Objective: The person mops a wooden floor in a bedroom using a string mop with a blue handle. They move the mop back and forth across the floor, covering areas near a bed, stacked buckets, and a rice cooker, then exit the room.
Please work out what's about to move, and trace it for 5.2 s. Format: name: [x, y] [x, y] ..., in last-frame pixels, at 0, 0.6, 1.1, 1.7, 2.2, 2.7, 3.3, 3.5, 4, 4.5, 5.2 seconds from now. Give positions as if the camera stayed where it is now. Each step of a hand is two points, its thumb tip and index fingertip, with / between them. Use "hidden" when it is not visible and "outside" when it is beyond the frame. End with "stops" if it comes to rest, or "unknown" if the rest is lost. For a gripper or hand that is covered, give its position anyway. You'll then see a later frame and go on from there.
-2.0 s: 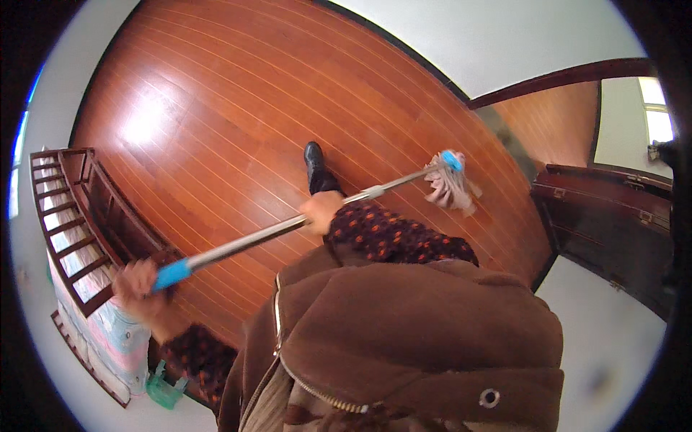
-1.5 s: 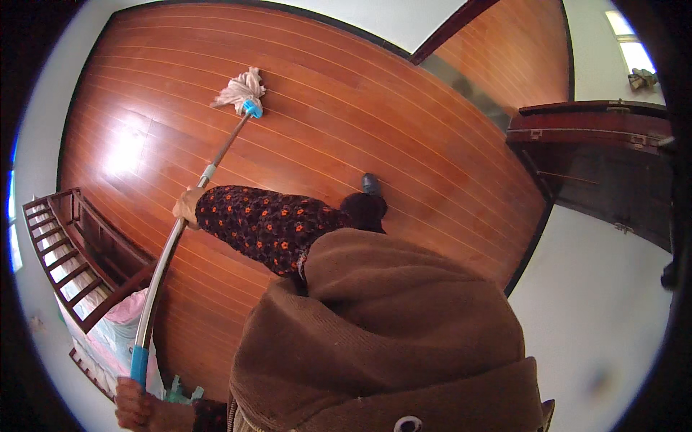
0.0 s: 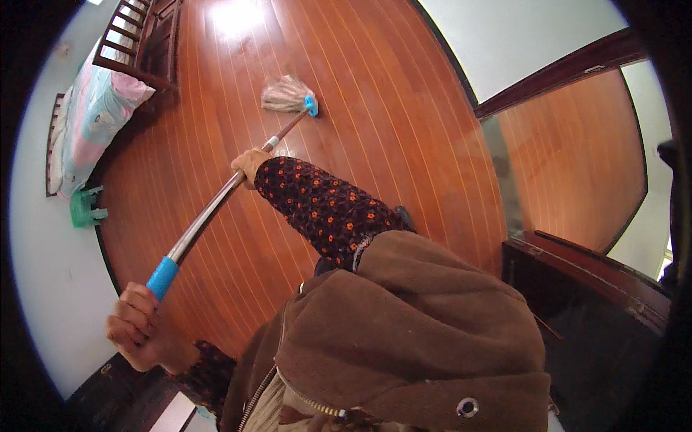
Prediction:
string mop with blue-grip metal handle: [238, 178] [447, 220] [406, 319] [320, 345] [458, 276] [438, 284] [415, 289] [468, 290] [440, 298] [378, 393] [462, 321]
left hand: [114, 327]/[138, 340] [339, 218]/[354, 250] outside outside [374, 340]/[384, 348] outside outside outside [390, 405]/[403, 404] outside [389, 425]/[403, 424]
right hand: [243, 178]/[243, 174] [436, 223]/[438, 219] [402, 305]/[400, 299] [302, 319]/[300, 316] [454, 262]/[453, 257] [404, 322]/[406, 312] [386, 289]/[395, 280] [441, 280]/[446, 273] [425, 263]/[430, 258] [372, 378]/[367, 377] [445, 297]/[450, 290]

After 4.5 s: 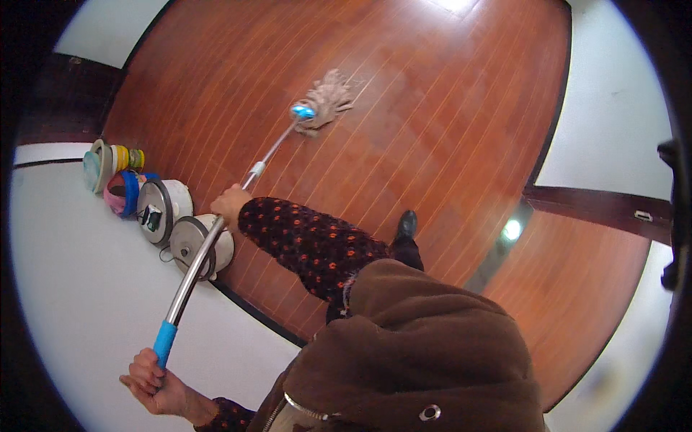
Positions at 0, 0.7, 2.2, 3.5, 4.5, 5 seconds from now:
string mop with blue-grip metal handle: [221, 222] [406, 213] [416, 286] [429, 338] [398, 295] [545, 293]
left hand: [122, 372]/[145, 386] [202, 150]/[207, 200] [270, 312]/[278, 321] [311, 383]/[315, 383] [178, 417]/[195, 417] [552, 288]/[548, 293]
right hand: [230, 225]/[227, 218] [390, 210]/[400, 212] [409, 265]/[417, 270] [419, 310]/[426, 313] [336, 293]/[339, 288] [531, 283]/[529, 282]

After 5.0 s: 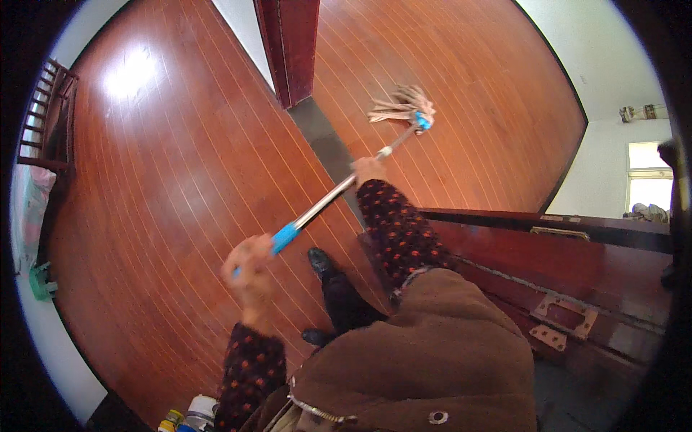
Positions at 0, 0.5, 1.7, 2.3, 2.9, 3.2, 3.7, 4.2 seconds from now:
string mop with blue-grip metal handle: [348, 183] [249, 192] [203, 175] [247, 59] [231, 114] [243, 78] [257, 6] [242, 56]
left hand: [253, 250]/[263, 255] [93, 249]/[108, 265] [111, 277]/[120, 284] [177, 102]/[184, 110] [128, 191]/[131, 201] [167, 143]/[170, 149] [244, 23]/[248, 26] [179, 58]/[184, 69]
right hand: [359, 171]/[358, 172] [268, 200]/[265, 198] [211, 214]/[207, 211] [269, 73]/[270, 73] [217, 140]/[218, 143] [238, 104]/[240, 105] [264, 28]/[258, 19] [222, 72]/[224, 74]

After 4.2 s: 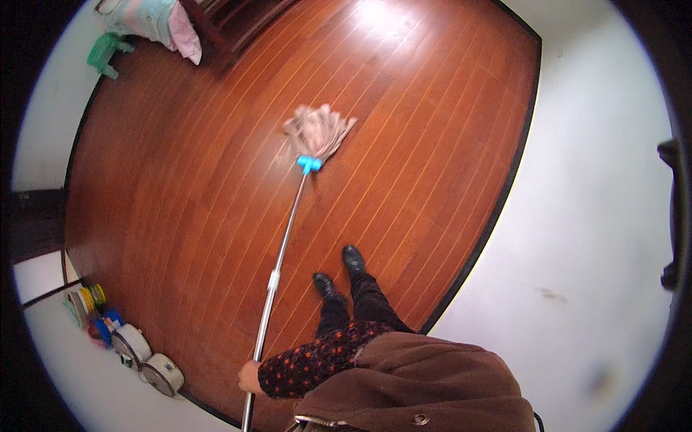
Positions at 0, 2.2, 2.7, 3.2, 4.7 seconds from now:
string mop with blue-grip metal handle: [269, 302] [487, 130] [334, 232] [333, 51] [413, 19]
left hand: outside [432, 183]/[433, 196] [304, 404]/[306, 403] [327, 121]/[335, 130] [386, 47]/[385, 54]
right hand: [255, 380]/[256, 378] [467, 144]/[466, 144] [314, 283]/[316, 286] [313, 91]/[320, 93] [392, 40]/[392, 44]

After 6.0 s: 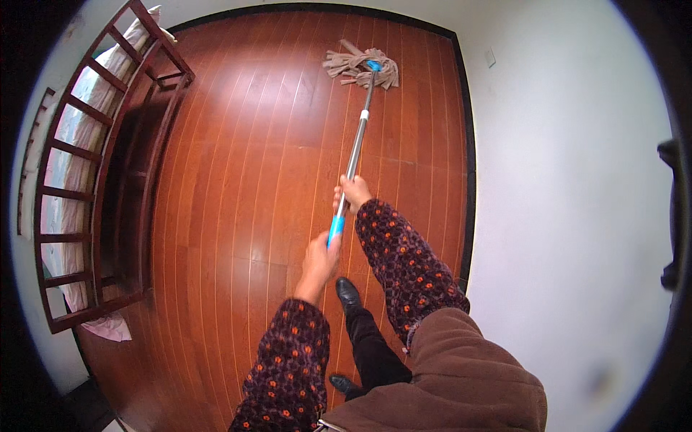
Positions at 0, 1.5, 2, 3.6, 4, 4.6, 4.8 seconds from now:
string mop with blue-grip metal handle: [357, 147] [433, 178] [437, 74] [366, 338] [322, 306] [209, 144] [226, 80]
left hand: [332, 243]/[331, 247] [387, 283]/[387, 294] [421, 122]/[422, 133] outside outside [223, 231]/[228, 237] [255, 145]/[263, 153]
right hand: [339, 178]/[342, 183] [398, 216]/[399, 225] [409, 110]/[415, 112] [365, 330]/[368, 329] [320, 316]/[320, 318] [214, 217]/[218, 225] [250, 139]/[253, 144]

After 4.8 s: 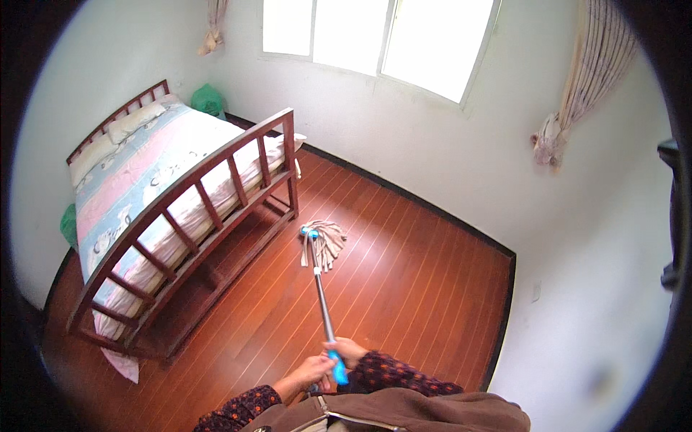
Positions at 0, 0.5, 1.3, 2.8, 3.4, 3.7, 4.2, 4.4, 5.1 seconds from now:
string mop with blue-grip metal handle: [321, 294] [356, 247] [323, 187] [344, 140] [355, 203] [340, 238] [304, 327] [279, 350] outside
left hand: [331, 365]/[333, 370] [279, 254]/[282, 257] [271, 137]/[266, 135] [387, 141]/[381, 137] [370, 194]/[381, 204] [352, 256]/[365, 260] [371, 319]/[385, 337] [341, 375]/[338, 392] outside
right hand: [323, 347]/[324, 351] [381, 294]/[379, 288] [352, 211]/[349, 207] [353, 148]/[353, 158] [348, 224]/[334, 222] [335, 256]/[326, 261] [305, 347]/[294, 354] [286, 353]/[273, 356] [255, 417]/[247, 424]

